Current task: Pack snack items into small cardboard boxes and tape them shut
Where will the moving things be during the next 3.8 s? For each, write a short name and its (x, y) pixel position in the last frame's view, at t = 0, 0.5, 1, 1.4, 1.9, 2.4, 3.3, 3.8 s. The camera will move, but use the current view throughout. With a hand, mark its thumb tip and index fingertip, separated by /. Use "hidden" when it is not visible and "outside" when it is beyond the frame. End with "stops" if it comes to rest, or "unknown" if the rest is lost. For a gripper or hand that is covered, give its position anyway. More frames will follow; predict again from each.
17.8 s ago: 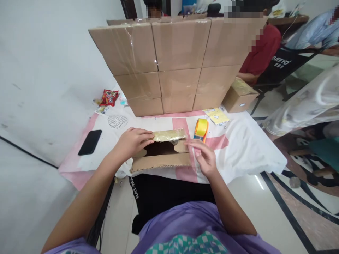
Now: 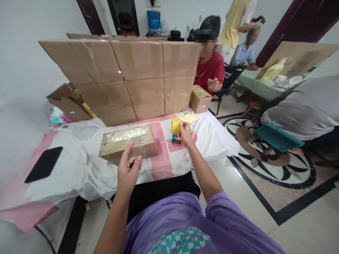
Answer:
small cardboard box with shiny taped flap: (128, 144) (128, 144) (129, 144) (128, 143) (128, 145) (224, 112) (199, 95) (195, 93)
left hand: (140, 155)/(133, 144) (131, 160)/(127, 152) (141, 148)/(142, 140) (140, 147)/(141, 142) (145, 154)/(145, 143) (152, 149)/(154, 142) (159, 156)/(164, 145) (125, 141)/(128, 144)
right hand: (180, 123)/(181, 123) (150, 133)/(152, 138) (138, 134)/(139, 130) (144, 128)/(146, 122) (148, 164)/(157, 130) (218, 129)/(248, 118) (195, 103)/(210, 95) (190, 134)/(192, 140)

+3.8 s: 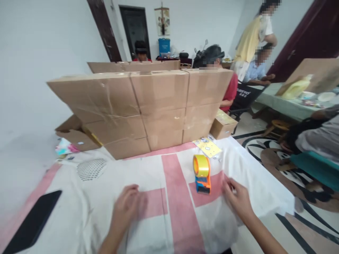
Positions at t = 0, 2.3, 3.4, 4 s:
small brown cardboard box: (78, 134) (78, 134) (149, 174) (137, 175)
pink and white snack bag: (65, 147) (79, 136) (99, 148) (152, 176)
left hand: (136, 192)/(138, 194) (85, 144)/(73, 136) (82, 181)/(72, 148) (138, 186)/(153, 177)

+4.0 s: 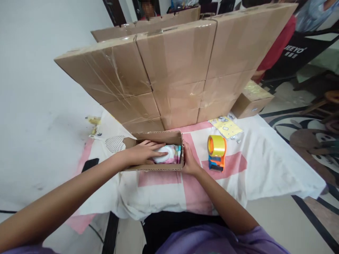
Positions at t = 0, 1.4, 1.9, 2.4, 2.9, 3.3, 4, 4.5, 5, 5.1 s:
orange and blue tape dispenser with yellow roll: (217, 152) (214, 152) (210, 176) (218, 176) (233, 192) (214, 157) (209, 157) stops
small brown cardboard box: (154, 152) (158, 158) (161, 175) (161, 175) (161, 175) (161, 175) (162, 166) (160, 158) stops
left hand: (156, 161)/(168, 155) (167, 164)/(166, 150) (213, 211)/(212, 205) (215, 223)/(216, 225) (167, 199)/(169, 199) (144, 191)/(144, 182) (167, 162)/(156, 144) (171, 165)/(171, 153) (172, 163)/(175, 150) (172, 163)/(175, 150)
right hand: (171, 169)/(181, 140) (214, 151)/(216, 146) (231, 189)/(214, 182) (250, 181)/(234, 179) (273, 204)/(252, 192) (221, 156)/(226, 146) (198, 168)/(198, 166) (176, 135)/(174, 125) (227, 132)/(227, 130) (225, 133)/(225, 131)

